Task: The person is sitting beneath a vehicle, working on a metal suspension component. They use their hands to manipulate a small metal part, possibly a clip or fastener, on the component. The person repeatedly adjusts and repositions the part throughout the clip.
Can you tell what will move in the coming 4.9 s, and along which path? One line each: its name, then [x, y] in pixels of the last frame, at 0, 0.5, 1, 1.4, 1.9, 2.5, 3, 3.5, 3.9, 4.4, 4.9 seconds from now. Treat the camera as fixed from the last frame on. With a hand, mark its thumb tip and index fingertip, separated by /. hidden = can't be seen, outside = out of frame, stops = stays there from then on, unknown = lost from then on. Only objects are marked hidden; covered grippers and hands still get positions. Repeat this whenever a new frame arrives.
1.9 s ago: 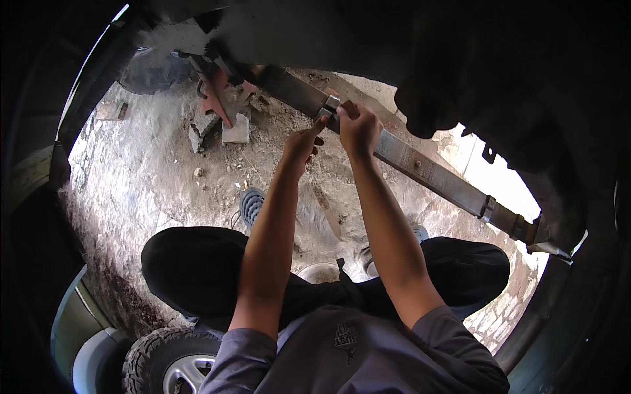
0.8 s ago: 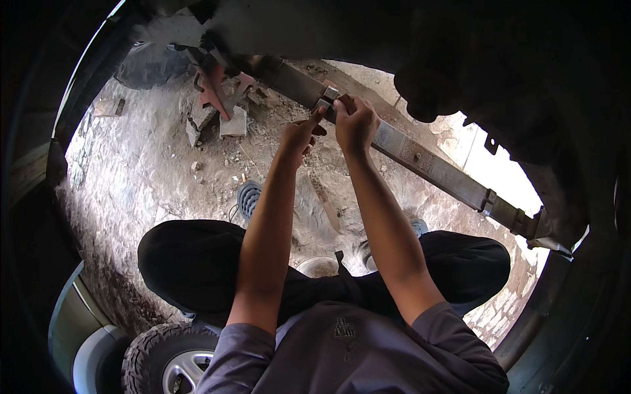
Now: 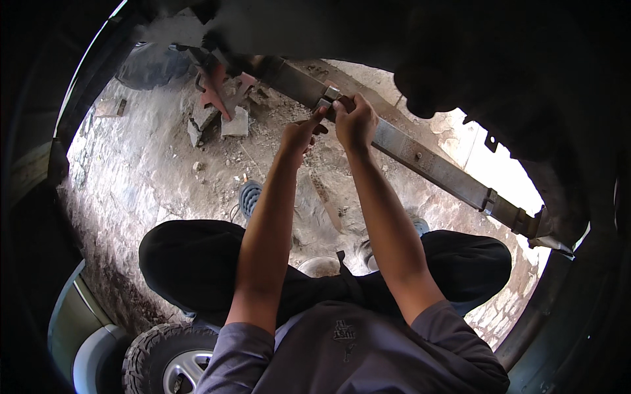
small reddish-brown sandpaper piece: [345, 102] [333, 129] [342, 151] [337, 143] [290, 97] [300, 94] [298, 93] [301, 93] [305, 87] [305, 88] [297, 84]
left hand: [323, 111]/[322, 134] [321, 110]/[318, 131] [328, 129]/[333, 143] [322, 138]/[336, 139] [303, 98]/[289, 89] [315, 95]/[270, 80] [316, 95]/[292, 98] [314, 95]/[294, 97] [310, 90]/[295, 90] [299, 92]/[293, 89] [300, 92]/[292, 89]
right hand: [337, 101]/[346, 103] [326, 126]/[332, 125] [344, 141]/[348, 139] [334, 139]/[340, 127] [362, 137]/[365, 125] [348, 143]/[348, 134] [353, 142]/[352, 135] [360, 140]/[358, 135] [364, 140]/[363, 134] [365, 139]/[364, 133] [375, 137]/[374, 130]

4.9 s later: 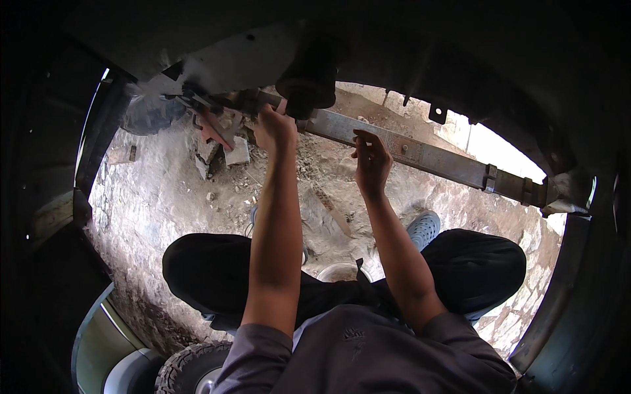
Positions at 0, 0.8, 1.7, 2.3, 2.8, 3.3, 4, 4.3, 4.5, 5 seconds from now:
left hand: [284, 113]/[278, 111] [286, 109]/[276, 112] [297, 103]/[280, 110] [304, 108]/[281, 109] [297, 108]/[274, 110] [290, 106]/[279, 109] [300, 109]/[280, 111] [304, 105]/[281, 105] [303, 108]/[279, 106] [308, 109]/[285, 106]
right hand: [360, 139]/[358, 133] [369, 141]/[367, 133] [374, 149]/[365, 142] [375, 156]/[367, 144] [356, 160]/[348, 153] [355, 158]/[346, 150] [354, 160]/[345, 154] [353, 157]/[344, 150] [355, 159]/[345, 151] [362, 158]/[354, 147]

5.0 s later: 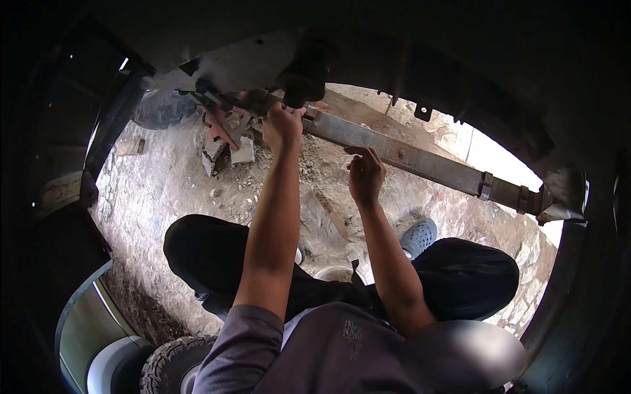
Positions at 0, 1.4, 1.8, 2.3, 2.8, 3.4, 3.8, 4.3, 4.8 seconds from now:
small reddish-brown sandpaper piece: [290, 110] [283, 113] [281, 121] [282, 121] [280, 123] [282, 115] [279, 124] [275, 132] [303, 164]
left hand: [307, 113]/[286, 110] [294, 112]/[277, 118] [294, 122]/[276, 127] [297, 122]/[278, 125] [295, 119]/[276, 126] [293, 117]/[275, 123] [294, 124]/[273, 128] [290, 133]/[271, 141] [296, 162]/[303, 165]
right hand: [357, 161]/[349, 150] [365, 161]/[356, 149] [369, 162]/[363, 147] [370, 163]/[364, 147] [367, 163]/[360, 148] [370, 163]/[363, 148] [369, 163]/[360, 150] [366, 162]/[357, 150] [326, 163]/[323, 151]

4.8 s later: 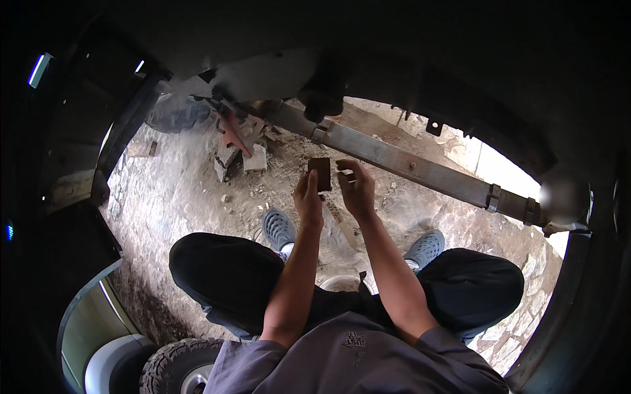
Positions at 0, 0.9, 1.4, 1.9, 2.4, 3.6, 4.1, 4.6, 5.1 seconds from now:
small reddish-brown sandpaper piece: [319, 173] [303, 163] [299, 172] [316, 179] [307, 168] [302, 139] hidden hidden hidden
left hand: [313, 171]/[319, 174] [297, 164]/[306, 164] [288, 163]/[284, 158] [305, 170]/[303, 166] [298, 158]/[307, 157] [314, 133]/[305, 141] [311, 135]/[307, 141] [308, 136]/[303, 145] [310, 124]/[303, 136]
right hand: [342, 173]/[340, 162] [310, 155]/[311, 146] [305, 165]/[306, 155] [317, 171]/[320, 159] [321, 167]/[323, 156] [359, 165]/[358, 158] [361, 161]/[358, 154] [373, 162]/[370, 154] [359, 165]/[355, 156]

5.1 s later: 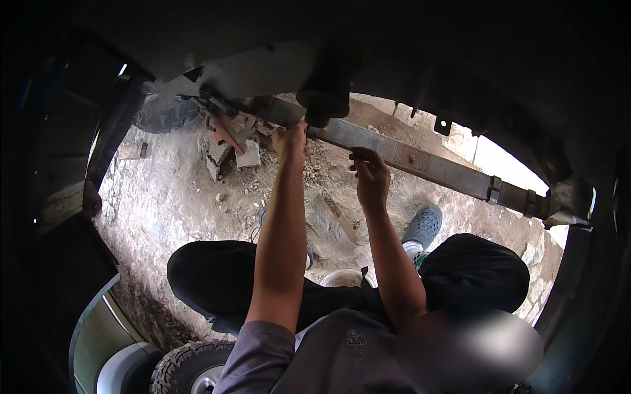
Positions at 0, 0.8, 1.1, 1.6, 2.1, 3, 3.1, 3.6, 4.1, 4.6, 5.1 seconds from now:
right hand: [358, 160]/[354, 150] [375, 162]/[369, 152] [370, 160]/[364, 149] [359, 160]/[354, 152] [348, 163]/[342, 156] [358, 164]/[367, 134] [358, 161]/[367, 132] [350, 165]/[358, 135] [358, 161]/[367, 133] [362, 156]/[376, 133] [363, 161]/[378, 137]

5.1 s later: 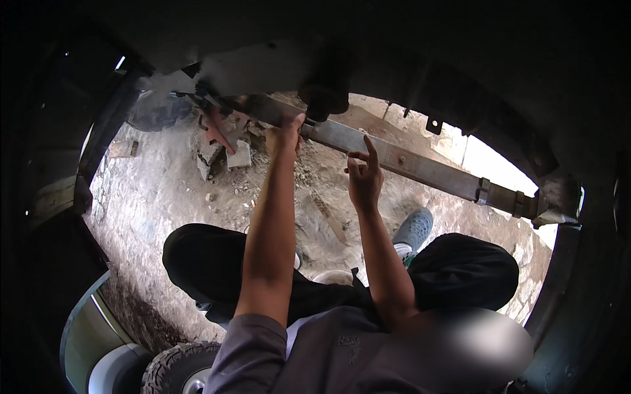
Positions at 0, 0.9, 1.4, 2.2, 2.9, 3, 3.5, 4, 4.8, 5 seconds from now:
small reddish-brown sandpaper piece: [288, 121] [287, 120] [285, 126] [307, 175] [298, 204] [299, 208] [300, 202] [255, 156] [247, 162] [251, 164]
wooden-handled wire brush: [329, 219] [329, 219] [329, 219] [329, 219] [329, 219] [327, 217] [328, 200] [286, 157] [287, 127] [291, 122]
left hand: [301, 115]/[294, 129] [298, 117]/[289, 127] [297, 118]/[292, 131] [300, 163]/[307, 165] [296, 198]/[300, 198] [295, 201]/[297, 202] [297, 195]/[301, 196] [268, 151]/[264, 145] [252, 157]/[253, 155] [257, 159]/[256, 155]
right hand: [351, 162]/[366, 138] [354, 159]/[370, 137] [340, 166]/[349, 145] [320, 169]/[321, 155] [332, 215]/[342, 205] [327, 224]/[335, 210] [329, 213]/[337, 199] [312, 201]/[310, 157] [316, 162]/[320, 134] [305, 145]/[313, 120]

